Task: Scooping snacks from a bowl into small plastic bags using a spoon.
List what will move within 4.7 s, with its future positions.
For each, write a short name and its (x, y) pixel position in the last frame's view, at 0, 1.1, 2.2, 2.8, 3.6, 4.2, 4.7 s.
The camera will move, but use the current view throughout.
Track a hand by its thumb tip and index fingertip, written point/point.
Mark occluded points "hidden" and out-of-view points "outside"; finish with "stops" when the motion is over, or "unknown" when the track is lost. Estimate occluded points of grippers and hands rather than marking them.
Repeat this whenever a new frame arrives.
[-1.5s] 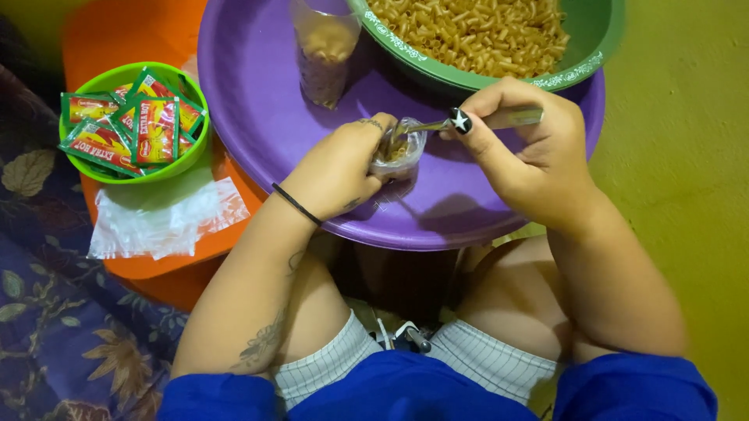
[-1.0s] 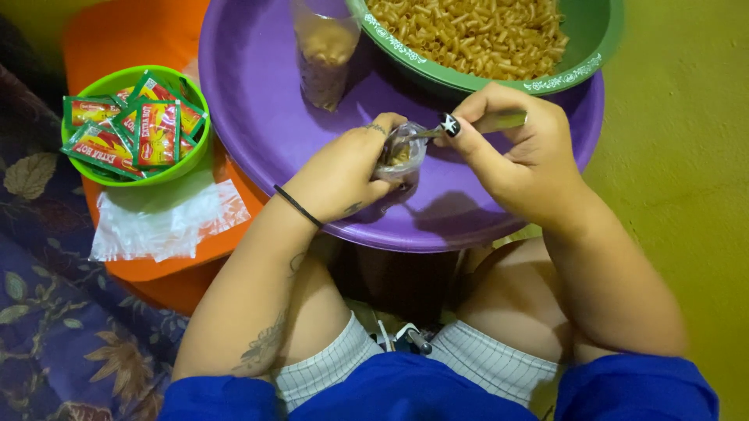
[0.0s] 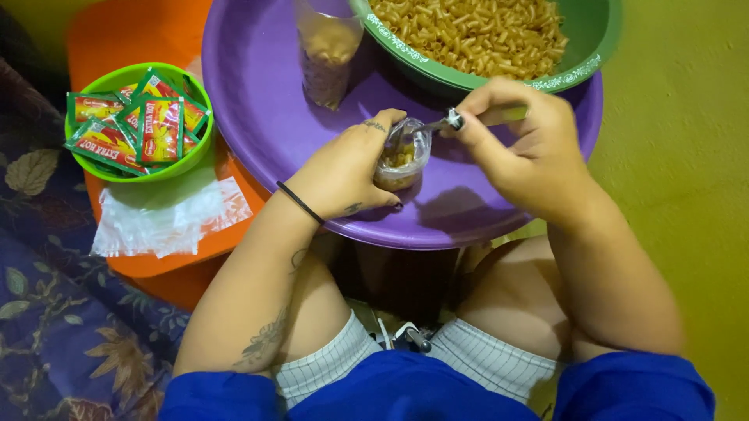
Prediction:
metal spoon: (440, 124) (452, 121) (437, 135) (512, 46) (536, 46) (501, 84) (516, 54)
left hand: (397, 207)/(405, 121) (385, 185)/(394, 107) (402, 190)/(394, 99) (379, 149)/(379, 128) (375, 149)/(394, 136) (402, 193)/(376, 125) (407, 153)/(399, 143)
right hand: (457, 118)/(463, 124) (462, 113)/(469, 121) (454, 120)/(460, 127) (555, 24)/(547, 34) (595, 5)/(595, 19) (554, 63)/(551, 65) (549, 30)/(548, 40)

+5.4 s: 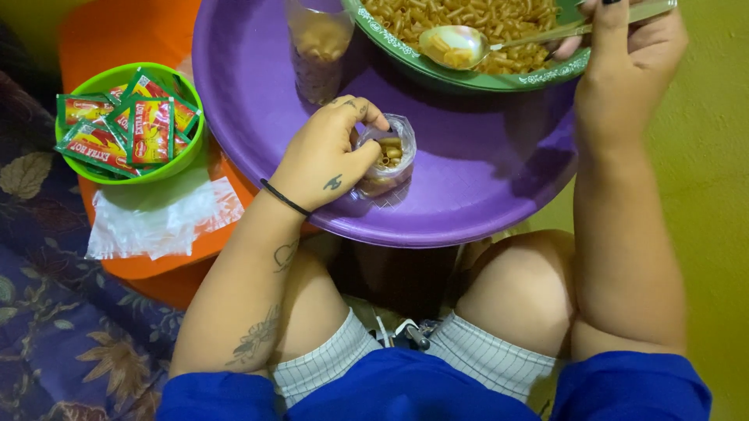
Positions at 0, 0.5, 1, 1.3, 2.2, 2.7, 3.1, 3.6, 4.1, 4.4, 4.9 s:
metal spoon: (541, 36) (474, 86) (426, 129) (452, 118) (437, 125) (440, 130) (452, 121) (428, 136) (446, 123) (441, 130) (444, 132)
small clear plastic bag of snacks: (387, 160) (388, 156) (393, 154) (394, 153) (398, 153) (395, 151) (395, 156) (397, 156) (399, 155) (400, 155) (403, 160)
left hand: (369, 146)/(382, 135) (404, 196)/(376, 107) (399, 186)/(392, 108) (397, 194)/(389, 113) (392, 180)/(395, 110) (387, 181)/(385, 92) (392, 182)/(391, 103) (390, 184)/(394, 103) (402, 189)/(395, 99) (394, 182)/(399, 108) (395, 201)/(399, 112)
right hand: outside/(599, 8) (514, 73)/(503, 75) (440, 141)/(435, 139) (474, 108)/(479, 114) (454, 120)/(458, 127) (460, 122)/(464, 130) (474, 114)/(479, 116) (451, 131)/(456, 129) (467, 114)/(473, 122) (459, 122)/(465, 128) (467, 120)/(474, 121)

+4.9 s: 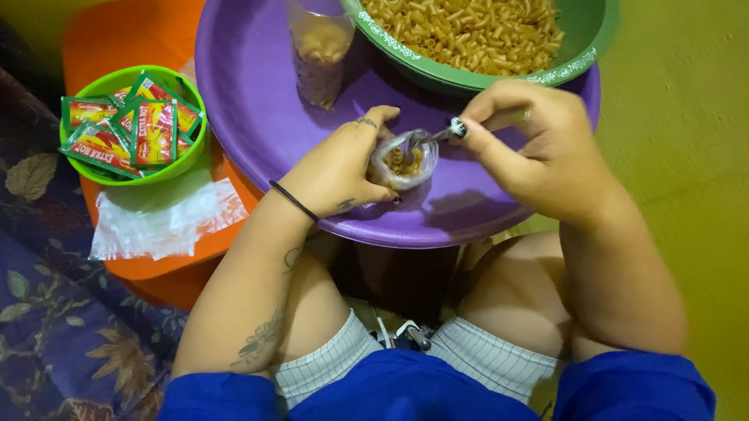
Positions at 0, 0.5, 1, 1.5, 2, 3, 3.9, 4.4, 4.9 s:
metal spoon: (444, 133) (465, 117) (504, 71) (532, 37) (504, 35) (509, 90) (432, 135) (442, 128) (448, 130)
small clear plastic bag of snacks: (404, 161) (402, 160) (403, 145) (405, 151) (389, 137) (403, 159) (404, 155) (404, 158) (408, 163)
left hand: (396, 202)/(399, 114) (391, 198)/(401, 114) (406, 183)/(393, 102) (402, 179)/(400, 124) (348, 128)/(380, 120) (395, 199)/(378, 86) (397, 198)/(389, 86) (398, 194)/(396, 100) (397, 193)/(400, 112)
right hand: (466, 121)/(473, 122) (481, 100)/(490, 111) outside/(641, 10) (571, 16)/(562, 44) (560, 14)/(550, 43) (549, 37)/(546, 60) (460, 130)/(462, 134) (462, 122)/(463, 128) (467, 119)/(472, 129)

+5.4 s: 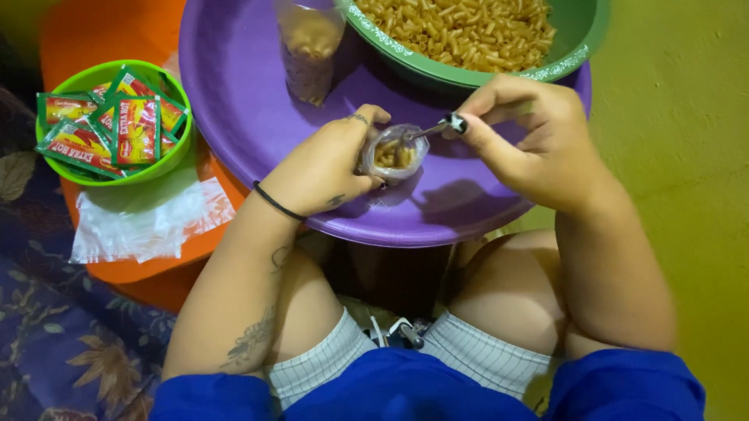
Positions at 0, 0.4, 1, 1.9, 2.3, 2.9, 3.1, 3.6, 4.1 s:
metal spoon: (438, 127) (419, 126) (476, 126) (554, 126) (570, 91) (550, 9) (529, 35) (536, 50) (563, 36)
small clear plastic bag of snacks: (394, 156) (394, 150) (397, 152) (411, 146) (406, 146) (396, 141) (395, 139) (386, 152) (383, 150)
left hand: (377, 182)/(387, 126) (403, 179)/(389, 104) (384, 136)/(363, 116) (400, 156)/(384, 152) (393, 161)/(387, 157) (396, 162)/(391, 146) (404, 171)/(397, 150) (390, 137)/(367, 112) (380, 136)/(349, 108)
right hand: (463, 114)/(466, 120) (443, 122)/(447, 125) (471, 109)/(460, 119) (440, 134)/(445, 145) (647, 22)/(563, 55) outside/(613, 18) (555, 14)/(562, 35) (582, 6)/(580, 23) outside/(624, 23)

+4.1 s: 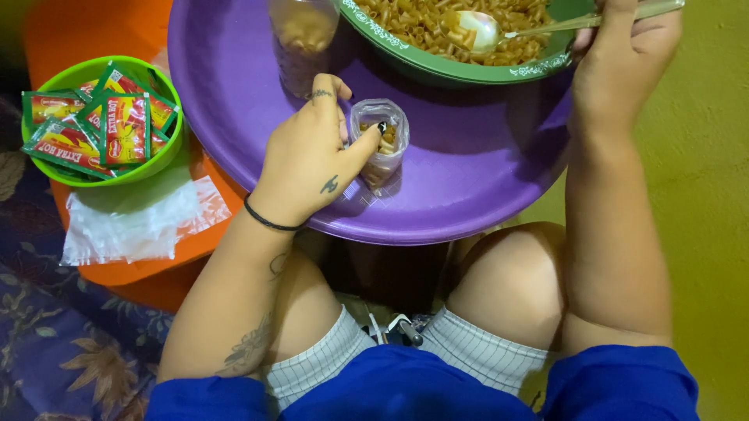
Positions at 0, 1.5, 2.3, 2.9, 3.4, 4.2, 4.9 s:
metal spoon: (562, 26) (424, 110) (426, 117) (410, 138) (409, 84) (433, 106) outside
small clear plastic bag of snacks: (379, 145) (381, 145) (387, 146) (389, 155) (376, 102) (388, 150) (389, 118)
left hand: (375, 131)/(344, 103) (362, 99)/(338, 141) (378, 109)/(380, 132) (395, 118)/(384, 137) (363, 62)/(367, 86) (370, 135)/(368, 110) (363, 100)/(368, 81)
right hand: outside/(625, 13) (444, 115)/(442, 116) (445, 110)/(454, 125) (431, 140)/(429, 143) (429, 81)/(429, 89) (441, 99)/(446, 113) outside

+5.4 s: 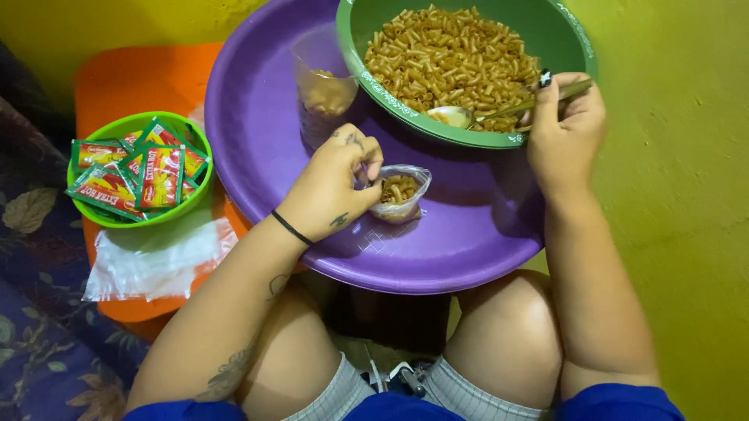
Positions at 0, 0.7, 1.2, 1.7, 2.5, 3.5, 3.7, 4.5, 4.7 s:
metal spoon: (510, 110) (495, 140) (453, 160) (455, 179) (456, 186) (426, 181) (458, 181) (455, 167) (528, 95)
left hand: (371, 185)/(369, 179) (369, 181)/(393, 163) (364, 183)/(380, 168) (373, 187)/(379, 157) (406, 234)/(396, 144) (401, 240)/(391, 134) (402, 228)/(392, 137) (405, 234)/(386, 131) (414, 218)/(393, 146)
right hand: (547, 80)/(547, 89) (539, 109)/(536, 120) (485, 170)/(476, 168) (477, 171)/(478, 179) (477, 175)/(482, 186) (449, 184)/(450, 185) (478, 175)/(479, 184) (490, 161)/(487, 163) (585, 97)/(570, 96)

